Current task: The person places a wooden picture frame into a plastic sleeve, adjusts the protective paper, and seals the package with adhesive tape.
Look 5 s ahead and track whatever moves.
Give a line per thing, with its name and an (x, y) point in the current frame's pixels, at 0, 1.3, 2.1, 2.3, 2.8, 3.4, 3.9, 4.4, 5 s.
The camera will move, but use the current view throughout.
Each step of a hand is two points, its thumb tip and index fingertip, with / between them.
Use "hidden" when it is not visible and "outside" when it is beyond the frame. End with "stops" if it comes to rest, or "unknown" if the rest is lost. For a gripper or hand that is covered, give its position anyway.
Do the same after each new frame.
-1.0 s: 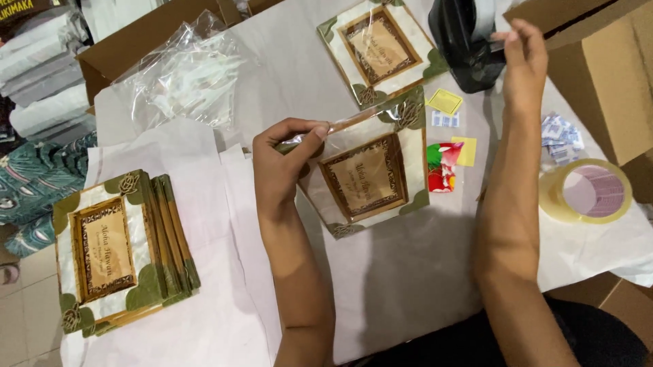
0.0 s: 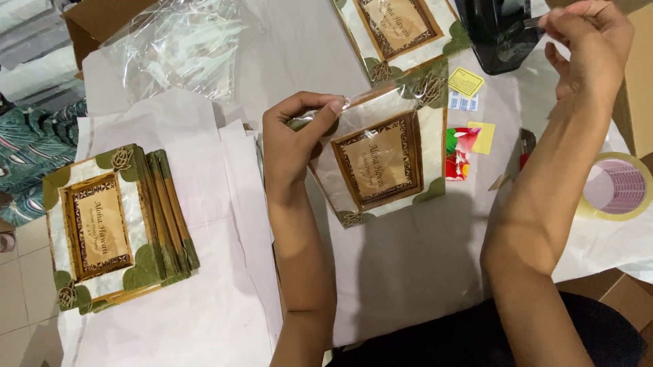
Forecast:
picture frame in clear plastic sleeve: (377, 153) (374, 151) (390, 153) (394, 153) (390, 159) (392, 159) (390, 161) (393, 169) (385, 148)
small strip of clear tape: (533, 22) (531, 40) (470, 73) (453, 82) (387, 117) (391, 113) (383, 122) (390, 125) hidden
left hand: (340, 102)/(339, 103) (334, 100)/(336, 99) (370, 118)/(364, 110) (366, 118)/(370, 116) (370, 120)/(373, 120) (373, 123)/(376, 125) (375, 125)/(378, 126) (381, 129)/(381, 104) (343, 100)/(341, 94)
right hand: (555, 19)/(570, 18) (541, 25)/(548, 32) unknown

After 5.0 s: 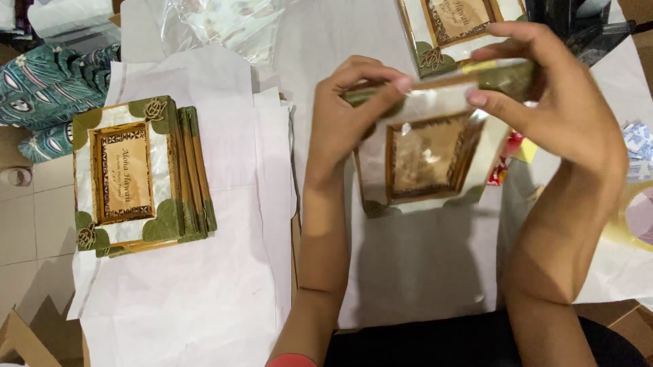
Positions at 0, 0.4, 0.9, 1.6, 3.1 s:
picture frame in clear plastic sleeve: (434, 146) (393, 102) (446, 26) (474, 13) (461, 16)
left hand: (406, 88)/(402, 81) (310, 48)/(311, 56) (400, 70)/(377, 42) (429, 68)/(406, 47) (395, 60)/(384, 92)
right hand: (472, 100)/(488, 34) (460, 131)/(441, 114) (528, 30)/(521, 45) (514, 53)/(537, 22) (475, 48)/(483, 73)

